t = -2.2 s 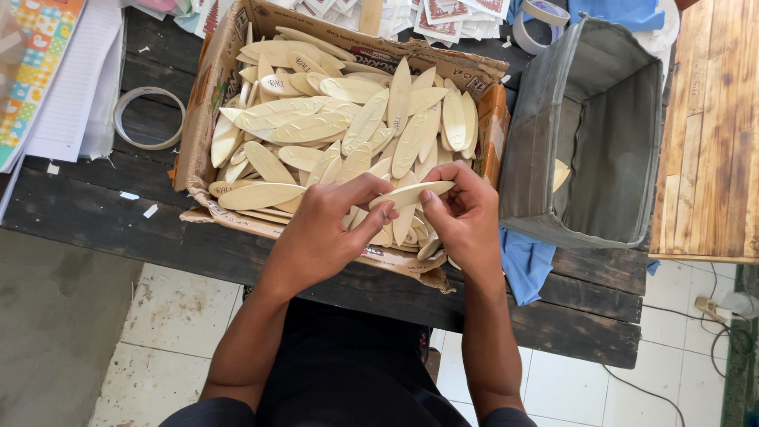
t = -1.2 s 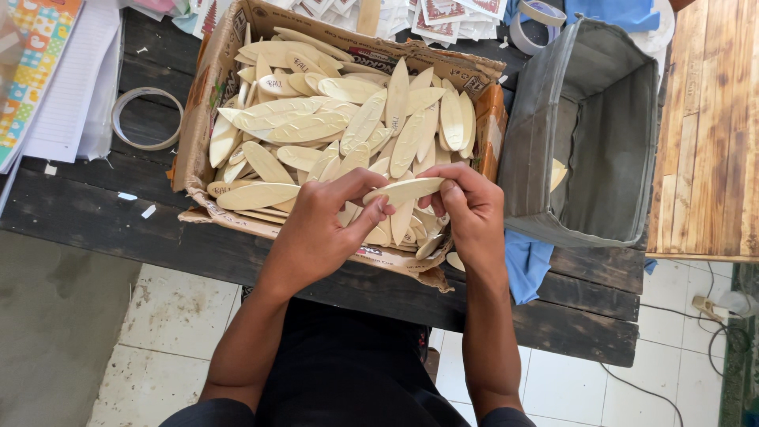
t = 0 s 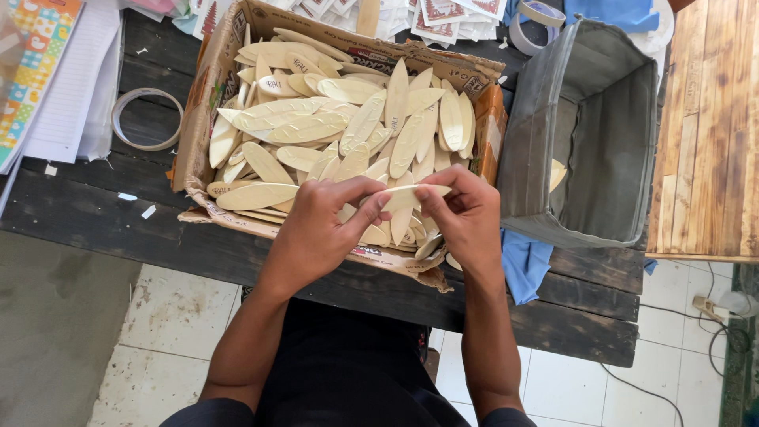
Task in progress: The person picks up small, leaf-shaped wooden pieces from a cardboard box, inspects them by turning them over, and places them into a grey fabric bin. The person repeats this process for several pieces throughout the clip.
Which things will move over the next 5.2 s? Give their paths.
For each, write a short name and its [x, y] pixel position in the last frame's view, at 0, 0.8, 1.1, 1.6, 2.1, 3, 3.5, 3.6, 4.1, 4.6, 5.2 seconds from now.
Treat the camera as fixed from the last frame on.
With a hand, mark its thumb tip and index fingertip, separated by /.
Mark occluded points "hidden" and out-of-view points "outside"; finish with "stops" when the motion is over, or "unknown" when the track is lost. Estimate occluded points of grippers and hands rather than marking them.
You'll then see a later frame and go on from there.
leaf-shaped wooden piece: [409, 193] [406, 195] [406, 188] [407, 188] [399, 192] [395, 189] [393, 186] [395, 184] [402, 185] [403, 180] [443, 151]
left hand: [387, 198]/[400, 202] [389, 194]/[398, 203] [389, 194]/[398, 199] [380, 192]/[401, 194] [381, 195]/[398, 197] [384, 192]/[391, 194] [383, 184]/[392, 190] [385, 183]/[394, 185] [390, 203]/[399, 192] [393, 199]/[402, 171] [386, 179]/[396, 148]
right hand: [417, 186]/[418, 185] [440, 174]/[416, 179] [394, 200]/[411, 174] [442, 173]/[417, 174] [434, 178]/[409, 181] [433, 178]/[409, 178] [430, 177]/[407, 178] [432, 174]/[408, 174] [442, 171]/[423, 162] [444, 165]/[433, 162] [485, 172]/[480, 155]

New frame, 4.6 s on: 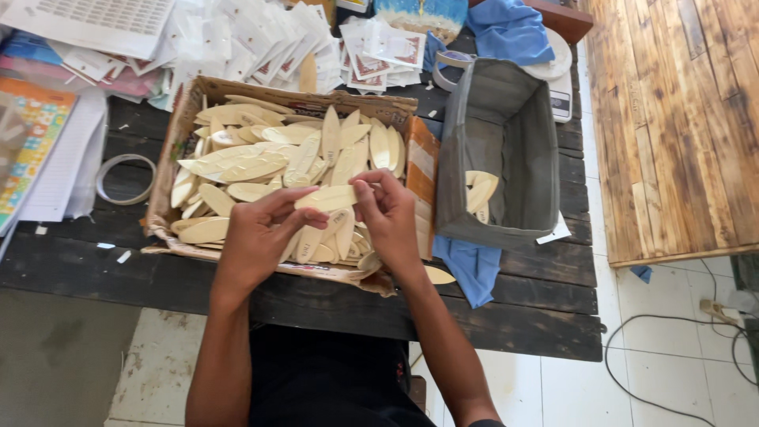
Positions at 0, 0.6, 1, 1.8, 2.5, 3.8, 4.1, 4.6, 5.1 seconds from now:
leaf-shaped wooden piece: [328, 198] [357, 169] [519, 157] [476, 183] stops
leaf-shaped wooden piece: [343, 167] [343, 167] [343, 167] [343, 167] [343, 167] [324, 196] [329, 196] [334, 199] [333, 201]
left hand: [315, 212]/[321, 189] [303, 195]/[312, 170] [315, 209]/[328, 201] [298, 202]/[313, 195] [266, 196]/[290, 178] [293, 214]/[279, 171] [277, 207]/[293, 184] [277, 200]/[299, 196] [282, 201]/[298, 202]
right hand: [359, 181]/[352, 180] [388, 181]/[384, 169] [544, 152]/[539, 149] [340, 182]/[338, 160] [308, 229]/[307, 199] [331, 198]/[333, 180] [336, 199]/[332, 175] [341, 203]/[335, 177] [342, 203]/[332, 182]

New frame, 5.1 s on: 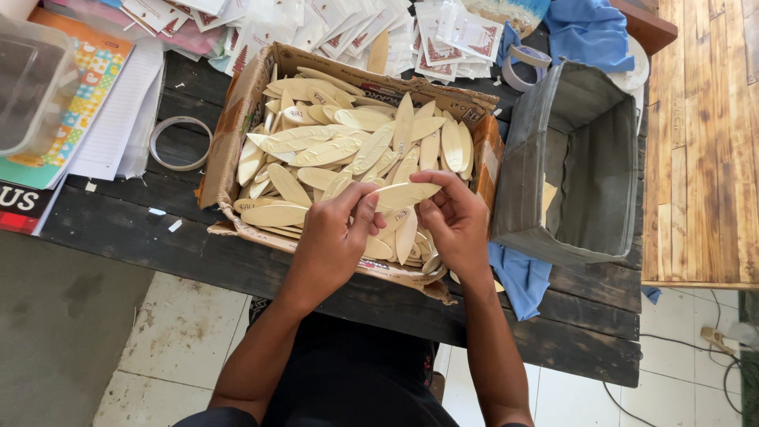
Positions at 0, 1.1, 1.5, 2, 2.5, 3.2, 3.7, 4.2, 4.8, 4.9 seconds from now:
leaf-shaped wooden piece: [401, 196] [407, 204] stops
left hand: [375, 196]/[386, 199] [381, 199]/[389, 208] [380, 197]/[387, 208] [385, 205]/[398, 204] [385, 209]/[403, 194] stops
right hand: [426, 203]/[418, 180] [422, 207]/[424, 190] stops

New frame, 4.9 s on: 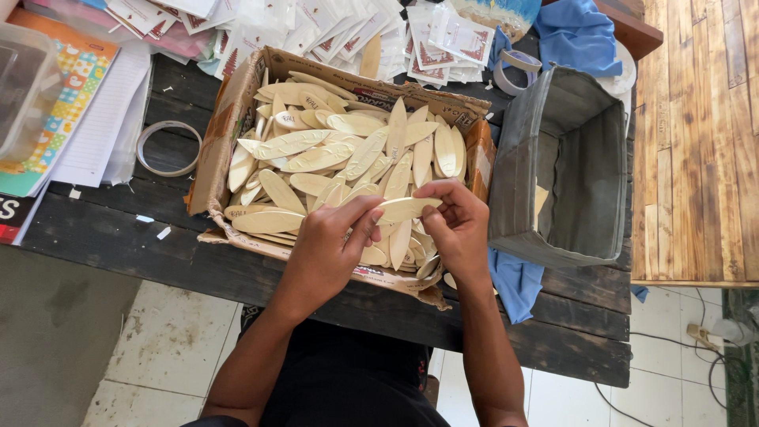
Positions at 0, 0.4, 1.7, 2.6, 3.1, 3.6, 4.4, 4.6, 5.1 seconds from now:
left hand: [378, 211]/[393, 203] [378, 208]/[392, 206] [379, 214]/[388, 213] [377, 216]/[390, 213] [379, 223]/[385, 216] [378, 230]/[386, 214] [382, 231]/[390, 215] [383, 231]/[391, 217] [386, 224]/[390, 227]
right hand: [425, 210]/[417, 195] [421, 200]/[417, 192] [414, 210]/[406, 200] [415, 212]/[405, 198] [407, 210]/[401, 197] [404, 212]/[403, 201] [395, 220]/[401, 191] [401, 222]/[402, 195] [399, 214]/[397, 183]

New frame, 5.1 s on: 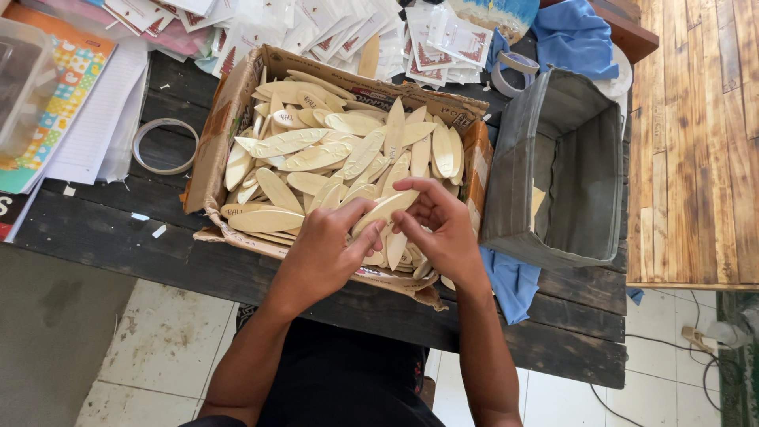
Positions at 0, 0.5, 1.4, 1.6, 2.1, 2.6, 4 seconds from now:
leaf-shaped wooden piece: [385, 211] [381, 216] [385, 215] [386, 216] [386, 215] [385, 216] [390, 193]
left hand: [383, 224]/[388, 227] [387, 226]/[399, 194] [390, 220]/[384, 223] [391, 220]/[382, 225] [392, 219]/[386, 226] [393, 220]/[394, 219] [363, 200]/[370, 175]
right hand: [397, 215]/[395, 184] [406, 207]/[395, 191] [403, 209]/[396, 204] [403, 211]/[396, 205] [413, 208]/[393, 203] [416, 206]/[396, 206] [420, 198]/[409, 186]

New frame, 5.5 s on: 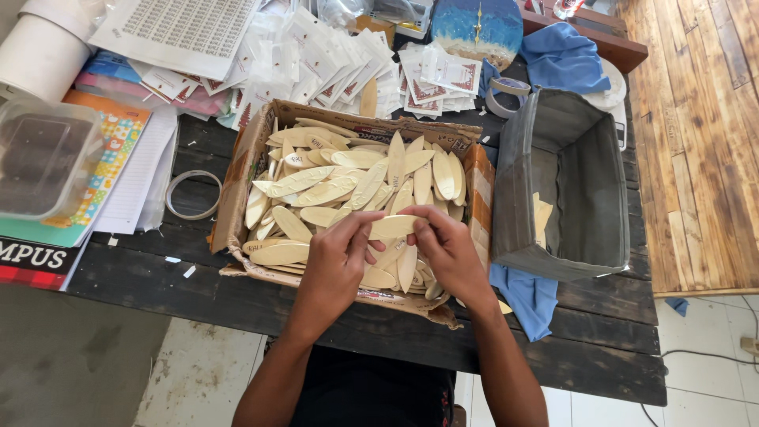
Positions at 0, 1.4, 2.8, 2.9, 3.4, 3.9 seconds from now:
leaf-shaped wooden piece: [391, 227] [408, 234] [398, 231] stops
left hand: [366, 228]/[386, 213] [395, 252]/[398, 246] [380, 238]/[369, 205] [378, 238]/[369, 205] stops
right hand: [421, 226]/[400, 216] [431, 209]/[418, 212] [414, 230]/[410, 201] stops

